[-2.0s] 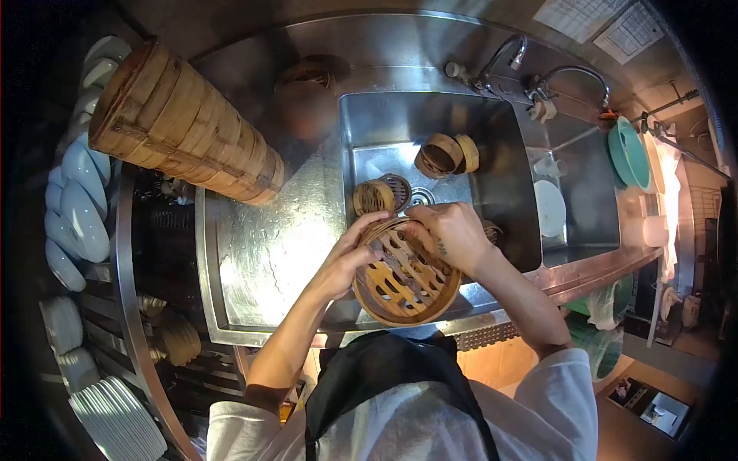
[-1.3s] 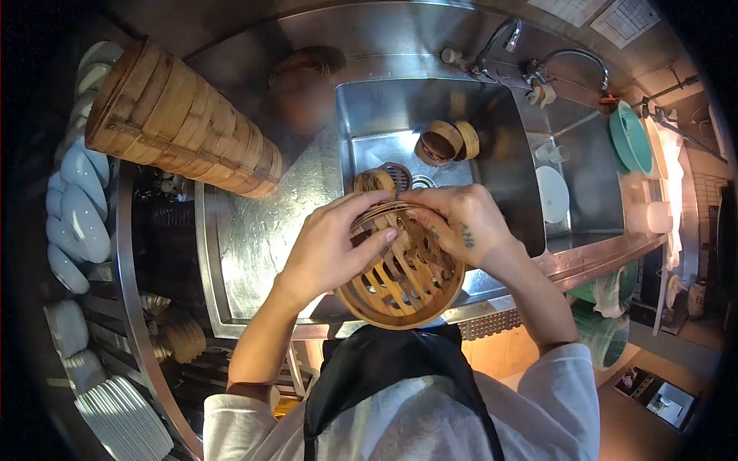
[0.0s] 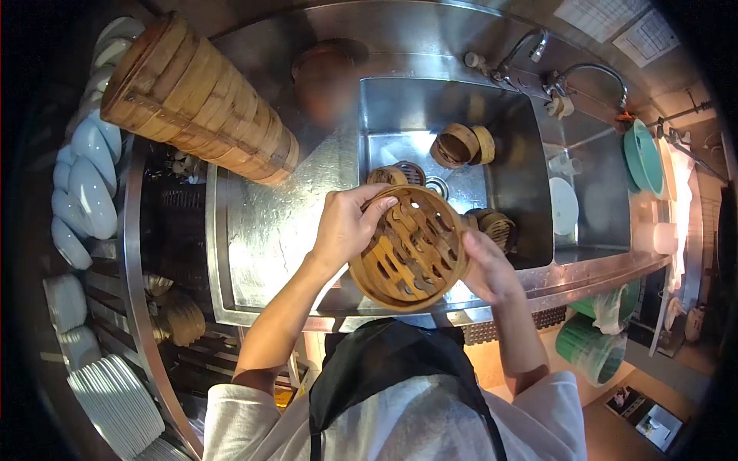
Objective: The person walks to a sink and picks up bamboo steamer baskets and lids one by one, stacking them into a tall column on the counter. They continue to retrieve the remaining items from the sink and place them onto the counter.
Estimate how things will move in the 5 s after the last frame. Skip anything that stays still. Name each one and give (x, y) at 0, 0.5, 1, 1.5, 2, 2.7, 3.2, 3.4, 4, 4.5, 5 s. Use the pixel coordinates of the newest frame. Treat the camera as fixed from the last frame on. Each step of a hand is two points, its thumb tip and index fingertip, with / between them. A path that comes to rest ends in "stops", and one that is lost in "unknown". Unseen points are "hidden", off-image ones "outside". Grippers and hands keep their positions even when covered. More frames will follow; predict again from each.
round bamboo steamer basket with mixed dark and yellow slats: (408, 248) (335, 199) (342, 178) (330, 169) (285, 144) (112, 54) (114, 53) (110, 55) (120, 45) (123, 47) (131, 41)
left hand: (393, 201)/(389, 191) (306, 203)/(316, 199) (303, 178)/(287, 174) (313, 184)/(297, 176) (263, 210)/(206, 181) (71, 89)/(89, 90) (68, 96)/(92, 85) (58, 108)/(83, 80) (82, 65)/(107, 48) (57, 101)/(84, 81) unknown
right hand: (466, 232)/(437, 225) (320, 244)/(327, 220) (354, 189)/(372, 175) (351, 175)/(371, 165) (326, 140)/(345, 80) (131, 4)/outside (131, 0)/outside outside outside/(158, 4) outside unknown

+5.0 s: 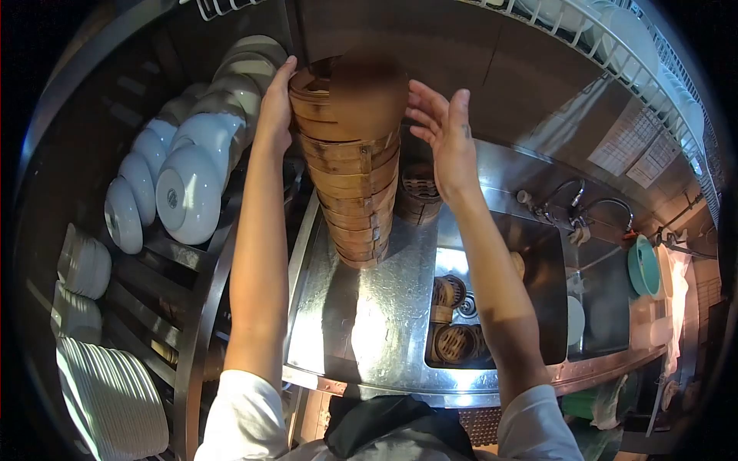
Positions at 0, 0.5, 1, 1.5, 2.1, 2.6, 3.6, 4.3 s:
brown bamboo steamer basket: (490, 266) (490, 266) (490, 266) (490, 266) (484, 272) (399, 286) (399, 278) (412, 286)
left hand: (288, 56)/(311, 68) (278, 64)/(287, 62) (300, 83)/(313, 68) (295, 262)/(289, 232) (421, 381)/(396, 372) (410, 306)/(392, 298) (399, 272)/(383, 261) (400, 363)/(376, 355)
right hand: (466, 90)/(413, 88) (429, 91)/(409, 83) (375, 77)/(385, 68) (482, 290)/(485, 289) (496, 273)/(504, 263) (418, 315)/(411, 304) (429, 316)/(434, 299) (504, 276)/(511, 275)

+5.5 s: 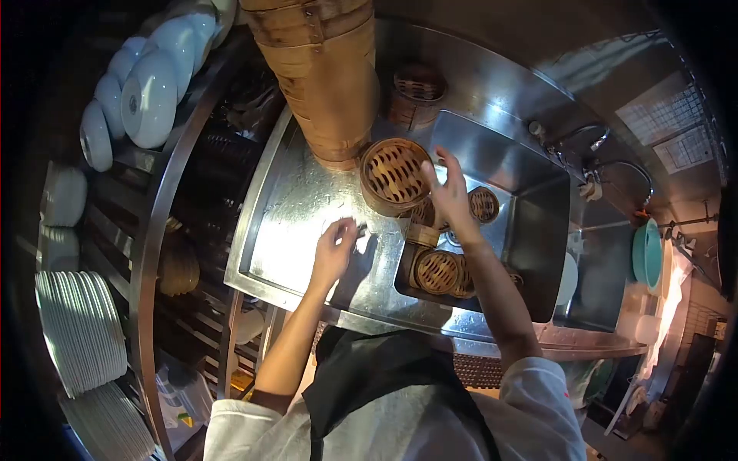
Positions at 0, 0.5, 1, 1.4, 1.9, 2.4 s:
tan bamboo steamer basket: (481, 205) (481, 205) (481, 205) (483, 207) (498, 214) (444, 188)
left hand: (353, 226)/(351, 219) (375, 172)/(368, 168) (349, 206)/(334, 197) (337, 306)/(314, 288) (399, 233)/(391, 217) (434, 188)/(397, 152)
right hand: (413, 174)/(426, 153) (421, 178)/(429, 186) (473, 206)/(478, 206) (476, 220)/(475, 215) (509, 237)/(507, 231) (490, 192)/(490, 169)

